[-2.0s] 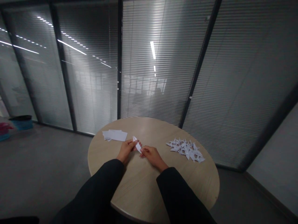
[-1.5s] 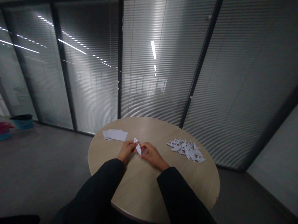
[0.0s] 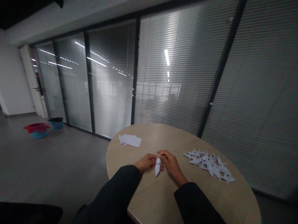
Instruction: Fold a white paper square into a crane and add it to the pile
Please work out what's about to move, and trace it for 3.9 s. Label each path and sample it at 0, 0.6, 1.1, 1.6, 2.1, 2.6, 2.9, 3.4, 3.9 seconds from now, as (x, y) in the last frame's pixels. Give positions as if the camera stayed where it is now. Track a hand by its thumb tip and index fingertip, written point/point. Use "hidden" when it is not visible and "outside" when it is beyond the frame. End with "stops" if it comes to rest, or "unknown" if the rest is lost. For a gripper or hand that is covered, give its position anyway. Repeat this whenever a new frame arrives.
partly folded white paper crane: (158, 166) (158, 163) (158, 162) (158, 163) (158, 163) (158, 162) (157, 157) stops
left hand: (162, 160)/(164, 164) (163, 164)/(163, 164) (163, 165)/(163, 164) (163, 164)/(163, 164) (162, 162)/(163, 163) (162, 164)/(162, 161) (160, 159)/(157, 150) (161, 158)/(157, 153) (161, 156)/(157, 154)
right hand: (160, 155)/(159, 158) (162, 153)/(161, 156) (162, 153)/(161, 155) (162, 153)/(161, 155) (162, 153)/(161, 154) (162, 153)/(161, 154) (161, 154)/(162, 151) (160, 155)/(160, 156) (160, 154)/(160, 155)

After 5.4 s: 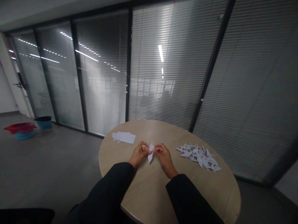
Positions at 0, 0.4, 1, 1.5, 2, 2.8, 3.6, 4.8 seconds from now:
left hand: (153, 152)/(147, 147) (155, 156)/(150, 148) (156, 157)/(152, 150) (157, 158)/(154, 145) (157, 158)/(158, 151) (157, 157)/(156, 152) (152, 149)/(151, 148) (148, 146)/(148, 146)
right hand: (153, 149)/(155, 148) (151, 150)/(153, 152) (150, 151)/(151, 152) (152, 150)/(154, 149) (154, 150)/(153, 149) (153, 154)/(151, 154) (148, 153)/(147, 152) (150, 153)/(151, 149)

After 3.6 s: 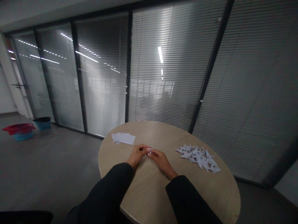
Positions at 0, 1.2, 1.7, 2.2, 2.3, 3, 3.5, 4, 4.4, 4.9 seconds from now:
right hand: (148, 154)/(146, 153) (149, 154)/(151, 149) (151, 151)/(151, 153) (152, 150)/(152, 154) (153, 150)/(153, 154) (153, 149)/(153, 152) (154, 148)/(155, 154) stops

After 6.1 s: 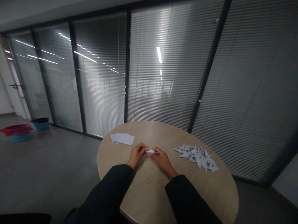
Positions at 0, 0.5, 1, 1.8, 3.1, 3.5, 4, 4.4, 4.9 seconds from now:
left hand: (148, 148)/(148, 150) (150, 150)/(149, 149) (150, 151)/(149, 149) (151, 152)/(149, 150) (151, 154)/(150, 153) stops
right hand: (149, 153)/(149, 154) (150, 151)/(151, 153) (153, 149)/(151, 152) (153, 149)/(153, 150) (151, 151)/(153, 151) (151, 151)/(152, 152) (152, 150)/(153, 152) stops

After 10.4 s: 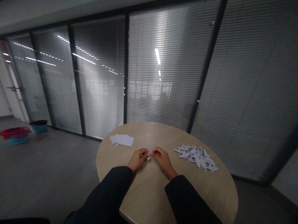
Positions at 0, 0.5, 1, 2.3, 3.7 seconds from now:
left hand: (152, 154)/(149, 158) (151, 152)/(150, 157) (151, 151)/(150, 154) (150, 151)/(148, 155) (149, 151)/(150, 151)

